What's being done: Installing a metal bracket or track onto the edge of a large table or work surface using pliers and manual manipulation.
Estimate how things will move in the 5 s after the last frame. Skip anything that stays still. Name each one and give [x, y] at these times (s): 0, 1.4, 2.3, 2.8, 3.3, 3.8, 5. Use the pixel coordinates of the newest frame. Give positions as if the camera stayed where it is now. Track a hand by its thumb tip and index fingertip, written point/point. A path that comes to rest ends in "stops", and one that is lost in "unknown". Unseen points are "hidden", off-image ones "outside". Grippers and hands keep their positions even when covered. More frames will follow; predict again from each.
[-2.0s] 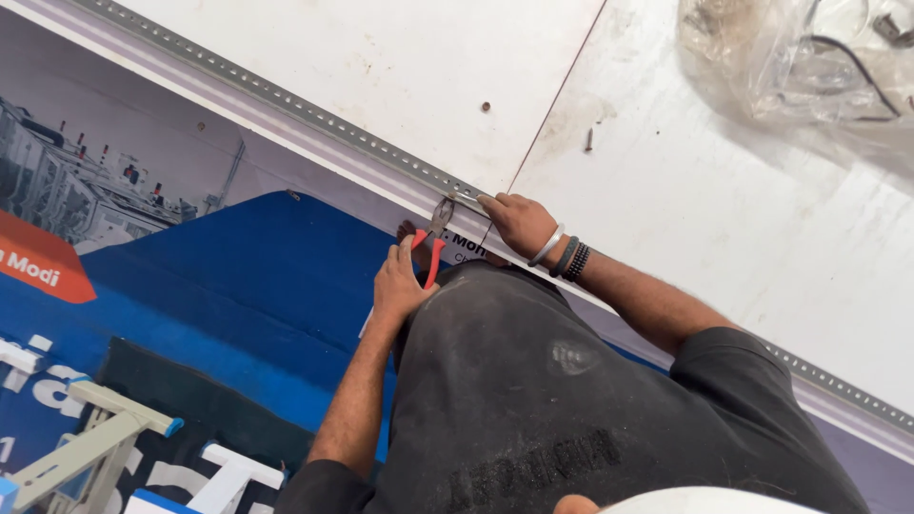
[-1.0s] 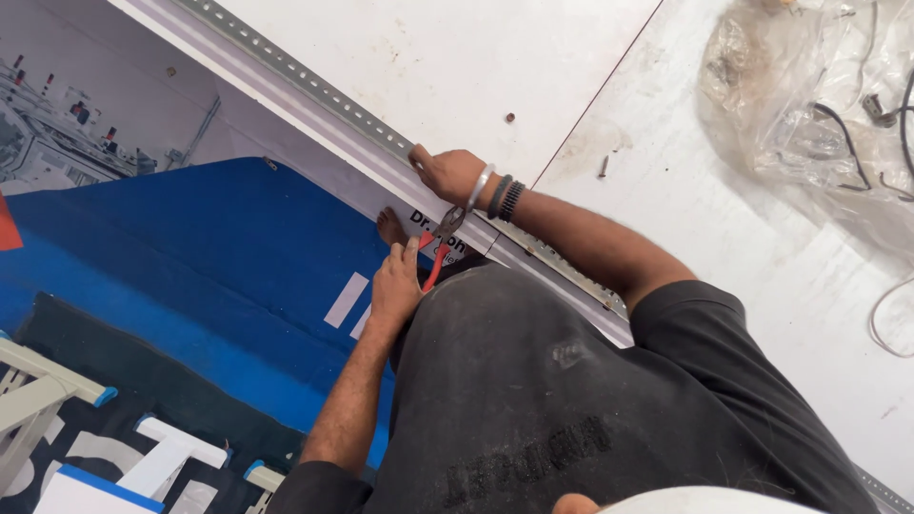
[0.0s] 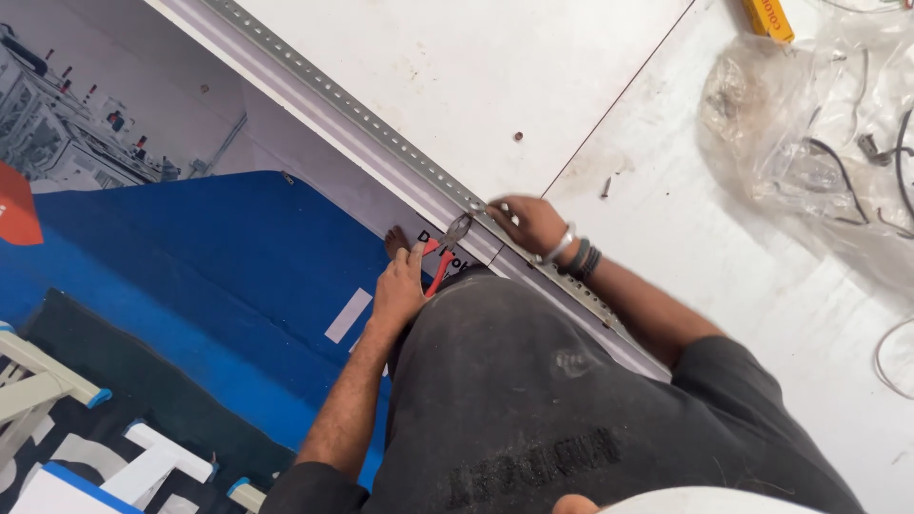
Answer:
red-handled pliers: [444, 247] [457, 266] [442, 261] [441, 255] [440, 259] [438, 250] [457, 268]
small silver wrench: [503, 211] hidden hidden [433, 163] [478, 220] [484, 225] [472, 228]
left hand: [445, 288]/[419, 241] [442, 289]/[436, 262] [454, 298]/[417, 253] [448, 296]/[414, 251] [452, 302]/[415, 254] [447, 297]/[411, 248] [445, 292]/[428, 266]
right hand: [487, 211]/[488, 205] [440, 193]/[444, 204] [427, 178]/[436, 173] [424, 157]/[428, 151] [484, 224]/[487, 214] [492, 233]/[491, 226] [475, 225]/[468, 230]

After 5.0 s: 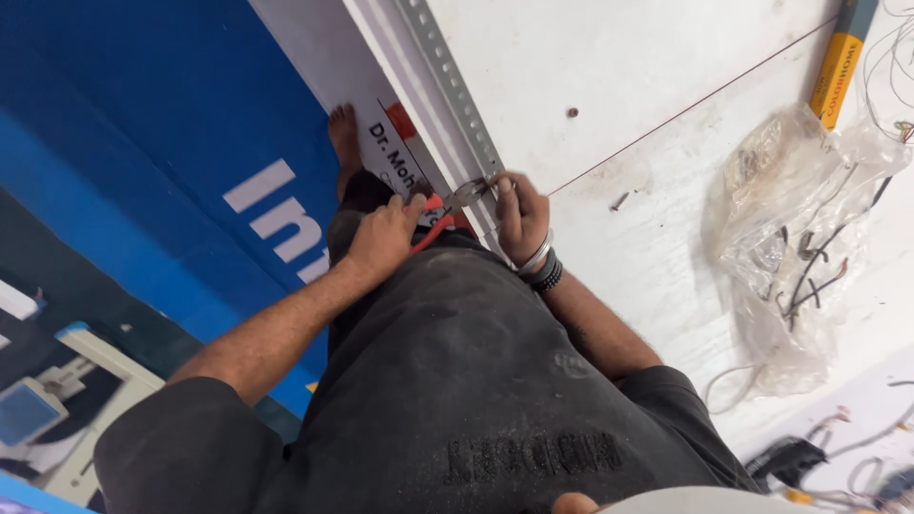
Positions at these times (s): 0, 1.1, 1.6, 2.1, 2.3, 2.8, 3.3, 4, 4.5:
red-handled pliers: [447, 210] [450, 192] [445, 202] [467, 216] [473, 219] stops
small silver wrench: [497, 183] [491, 115] [518, 94] hidden hidden hidden hidden hidden hidden
left hand: [424, 229]/[416, 193] [452, 216]/[424, 188] [442, 204]/[421, 201] [462, 217]/[436, 209] [470, 220]/[441, 212] [469, 222]/[446, 217] [467, 222]/[445, 220] [462, 222]/[447, 214] [457, 258]/[456, 203]
right hand: [505, 182]/[491, 182] [478, 104]/[480, 98] [511, 65]/[510, 59] [519, 195]/[517, 204] [470, 240]/[468, 238] [462, 232]/[469, 220] [461, 231]/[466, 221] [462, 229]/[463, 223] [470, 226]/[470, 226]

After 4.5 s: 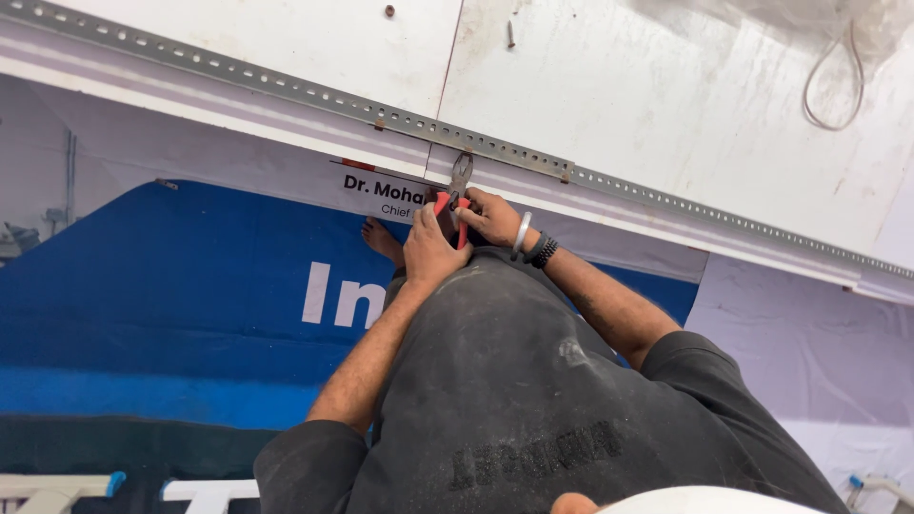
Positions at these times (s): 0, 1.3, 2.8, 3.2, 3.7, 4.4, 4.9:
red-handled pliers: [456, 198] [429, 209] [416, 218] [412, 218] [411, 221] [449, 205] [414, 219]
small silver wrench: hidden hidden [453, 186] [455, 188] hidden hidden [457, 146]
left hand: [469, 243]/[431, 202] [447, 255]/[408, 212] [426, 271]/[380, 221] [424, 274]/[379, 222] [425, 272]/[381, 226] [467, 255]/[421, 209] [434, 269]/[399, 220]
right hand: [459, 210]/[461, 208] [447, 162]/[445, 156] [465, 166]/[473, 185] [469, 168]/[482, 188] [327, 114]/[330, 122] [418, 106]/[410, 87] [468, 144]/[460, 139]

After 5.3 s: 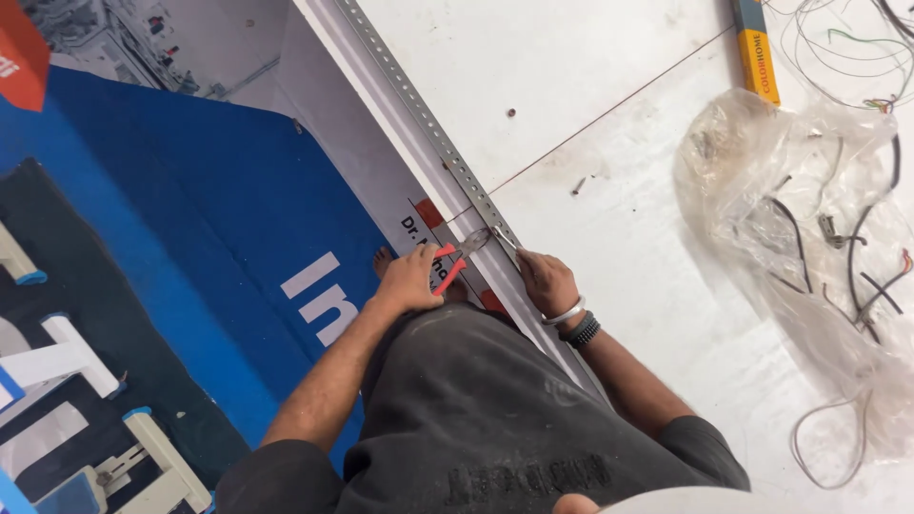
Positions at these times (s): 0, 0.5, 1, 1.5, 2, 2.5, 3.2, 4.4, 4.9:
red-handled pliers: [458, 257] [494, 255] [491, 257] [465, 250] [467, 245] [465, 246] [480, 255] [473, 265] [470, 261]
small silver wrench: [514, 250] [544, 243] [526, 214] [548, 182] [516, 238] [516, 244] hidden hidden [526, 253]
left hand: [439, 300]/[433, 248] [474, 304]/[469, 247] [471, 306]/[466, 248] [457, 295]/[460, 239] [446, 290]/[440, 235] [445, 292]/[439, 237] [471, 311]/[476, 255] [455, 308]/[456, 258] [449, 305]/[444, 254]
right hand: [519, 262]/[518, 252] [549, 253]/[548, 244] [513, 177]/[510, 170] [551, 180]/[549, 176] [523, 256]/[520, 235] [523, 261]/[519, 242] [516, 226]/[512, 215] [534, 164]/[538, 164] [532, 268]/[533, 260]

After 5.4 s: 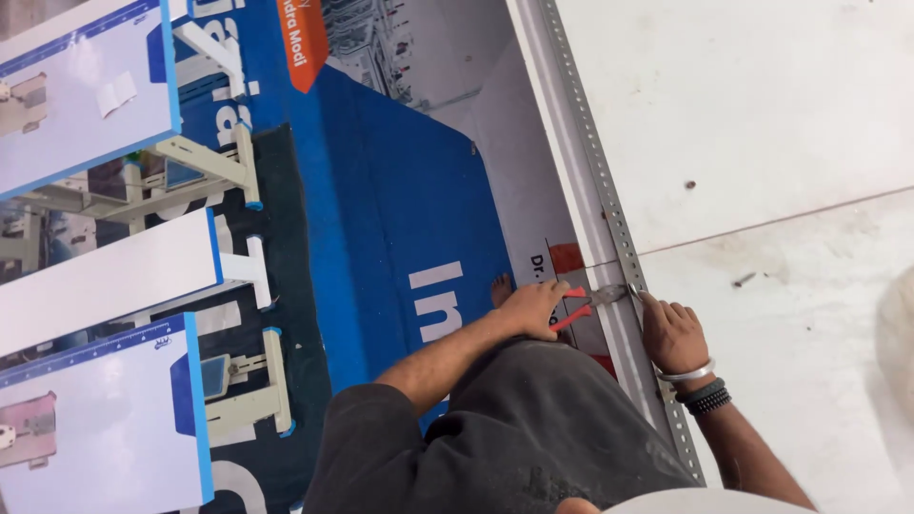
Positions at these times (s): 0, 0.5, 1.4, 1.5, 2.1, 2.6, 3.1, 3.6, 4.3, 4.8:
red-handled pliers: [587, 301] [589, 303] [575, 307] [577, 307] [568, 299] [564, 289] [575, 302] [578, 303] [584, 313] [581, 310]
small silver wrench: [638, 297] hidden hidden hidden [662, 266] [630, 305] [622, 300] hidden hidden hidden
left hand: [552, 335]/[564, 281] [553, 343]/[563, 288] [554, 347]/[553, 291] [552, 347]/[554, 292] [537, 337]/[548, 283] [536, 326]/[546, 274] [541, 337]/[553, 283] [548, 345]/[553, 284] [562, 342]/[558, 292] [556, 351]/[557, 292]
right hand: [648, 313]/[640, 292] [636, 276]/[631, 252] [604, 228]/[619, 232] [614, 234]/[625, 241] [658, 265]/[662, 255] [633, 324]/[635, 312] [621, 310]/[622, 299] [617, 311]/[621, 330] [633, 312]/[631, 338] [637, 317]/[644, 328]

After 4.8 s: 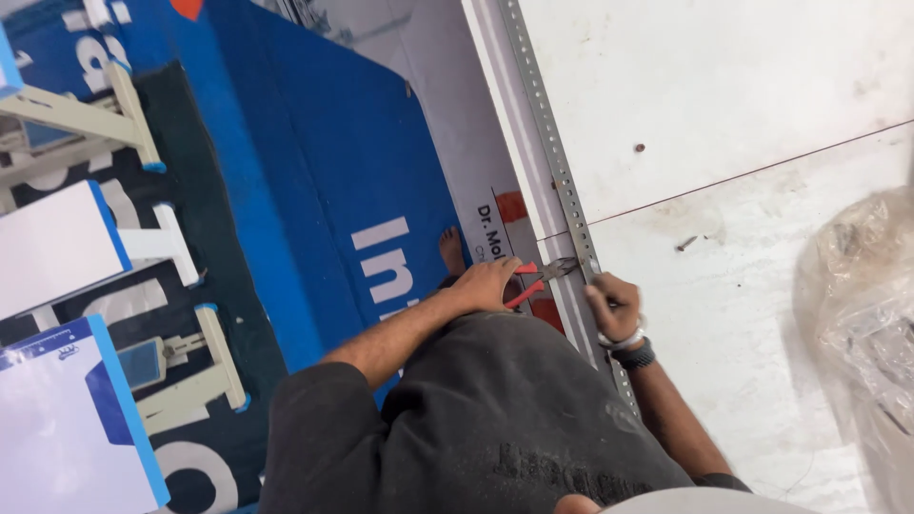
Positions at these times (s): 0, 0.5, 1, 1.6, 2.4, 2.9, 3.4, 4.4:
red-handled pliers: [540, 276] [531, 269] [557, 279] [566, 271] [558, 264] [558, 263] [553, 271] [533, 257]
small silver wrench: hidden hidden hidden hidden hidden hidden [671, 282] [598, 277]
left hand: [516, 317]/[517, 257] [510, 315]/[509, 256] [528, 320]/[536, 269] [542, 309]/[543, 262] [536, 308]/[540, 250] [526, 302]/[539, 244] [518, 304]/[535, 250] [499, 292]/[515, 237]
right hand: [594, 283]/[601, 293] [602, 282]/[608, 299] [532, 293]/[529, 308] [530, 286]/[527, 302] [529, 278]/[525, 290] [533, 278]/[535, 291] [706, 264]/[681, 274] [597, 293]/[602, 286]

